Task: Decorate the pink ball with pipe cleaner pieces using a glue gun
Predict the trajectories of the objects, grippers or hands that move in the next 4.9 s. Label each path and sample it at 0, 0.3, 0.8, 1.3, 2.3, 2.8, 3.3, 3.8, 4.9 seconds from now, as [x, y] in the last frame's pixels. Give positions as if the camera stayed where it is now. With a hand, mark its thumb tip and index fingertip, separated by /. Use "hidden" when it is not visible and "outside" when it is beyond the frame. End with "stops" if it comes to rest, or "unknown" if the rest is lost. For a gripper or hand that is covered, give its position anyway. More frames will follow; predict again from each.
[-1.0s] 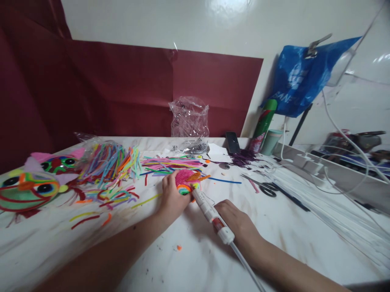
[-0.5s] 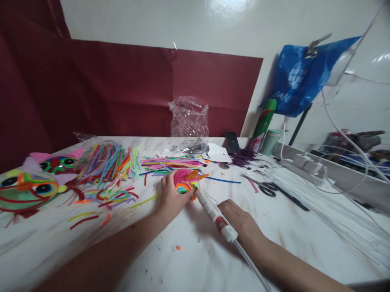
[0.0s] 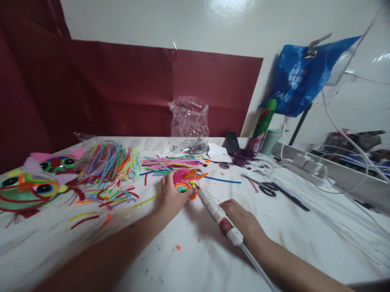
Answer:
white hot glue gun: [221, 217] [222, 217] [230, 207] [234, 208] [235, 204] [248, 205] [243, 209] [273, 188] [257, 194]
left hand: [191, 188]/[177, 171] [191, 187]/[176, 170] [191, 185]/[177, 171] [192, 186]/[180, 171] [192, 186]/[180, 172] [192, 186]/[180, 172] [193, 190]/[180, 173] [193, 188]/[179, 171] [196, 194]/[183, 173]
right hand: [223, 218]/[218, 219] [224, 216]/[218, 215] [230, 209]/[227, 211] [230, 214]/[230, 219] [230, 212]/[230, 215] [236, 211]/[230, 209] [246, 212]/[240, 212] [278, 197]/[278, 199] [209, 198]/[197, 189]

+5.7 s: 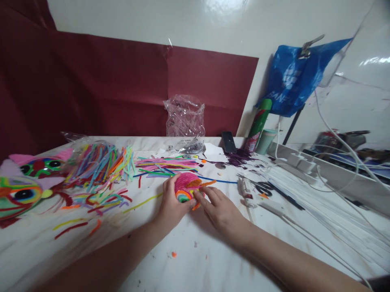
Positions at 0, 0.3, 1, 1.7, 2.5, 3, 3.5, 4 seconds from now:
left hand: [193, 199]/[181, 175] [189, 193]/[181, 175] [186, 191]/[180, 176] stops
right hand: [206, 204]/[193, 193] [205, 204]/[195, 194] [209, 202]/[198, 193] [205, 203]/[194, 199] [210, 196]/[206, 196] [215, 183]/[217, 199] [194, 186]/[195, 179] [198, 186]/[196, 181]

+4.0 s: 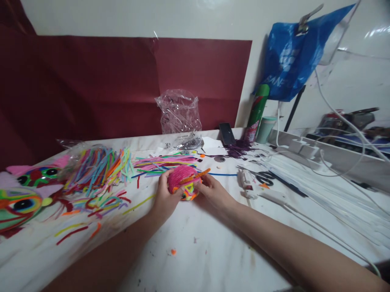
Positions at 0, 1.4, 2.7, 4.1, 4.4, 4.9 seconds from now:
right hand: [193, 182]/[192, 178] [191, 188]/[192, 175] [207, 179]/[211, 189] [194, 183]/[191, 181] [194, 184]/[192, 183] [193, 187]/[191, 183]

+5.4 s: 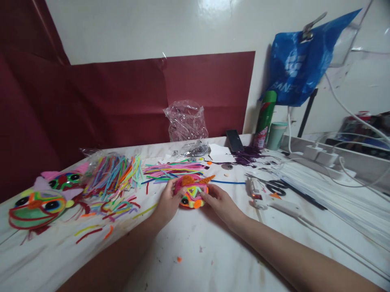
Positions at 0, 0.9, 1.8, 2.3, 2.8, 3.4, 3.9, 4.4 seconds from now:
left hand: [185, 186]/[183, 179] [192, 196]/[182, 177] [192, 196]/[180, 176] [183, 189]/[180, 178] [184, 190]/[181, 179] [185, 190]/[181, 178] [184, 190]/[181, 178] [188, 194]/[181, 179]
right hand: [200, 192]/[198, 188] [204, 191]/[200, 184] [199, 194]/[199, 185] [198, 195]/[198, 187] [197, 198]/[198, 188] stops

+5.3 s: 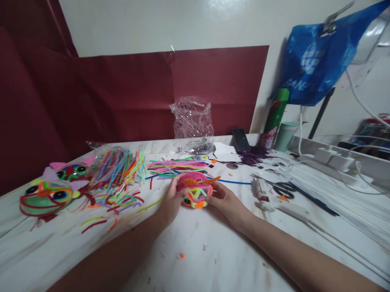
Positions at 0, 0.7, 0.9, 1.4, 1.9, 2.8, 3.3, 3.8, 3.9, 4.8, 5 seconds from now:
left hand: [188, 187]/[186, 175] [176, 178]/[176, 182] [172, 177]/[172, 184] [168, 177]/[169, 181] [170, 177]/[171, 183] [190, 191]/[187, 176] [190, 191]/[187, 177] [190, 189]/[187, 177] [192, 190]/[187, 177] [195, 190]/[186, 176] [192, 187]/[185, 175]
right hand: [203, 197]/[202, 185] [206, 193]/[203, 185] [206, 193]/[203, 185] [205, 193]/[204, 186] [205, 193]/[204, 185] [205, 194]/[203, 185] [204, 195]/[202, 187] [204, 195]/[202, 188] [203, 196]/[201, 188] [206, 191]/[203, 185] [206, 190]/[204, 183]

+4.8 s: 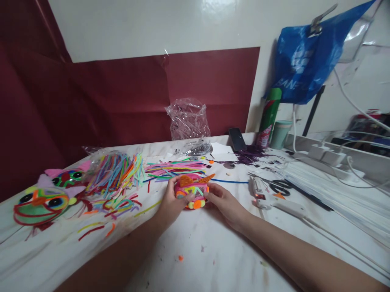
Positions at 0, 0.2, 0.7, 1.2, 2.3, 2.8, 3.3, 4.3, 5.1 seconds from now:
long yellow pipe cleaner: [152, 206] [152, 206] [152, 206] [152, 206] [152, 206] [152, 206] [152, 206] [162, 199] [196, 210]
left hand: [192, 192]/[183, 178] [189, 189]/[182, 177] [175, 179]/[170, 172] [146, 191]/[142, 198] unknown
right hand: [203, 192]/[201, 186] [203, 191]/[201, 184] [204, 192]/[203, 185] [211, 184]/[217, 189] [211, 186]/[216, 191] [211, 183]/[215, 190] [212, 184]/[215, 189] [206, 189]/[211, 198] [196, 222]/[188, 238]

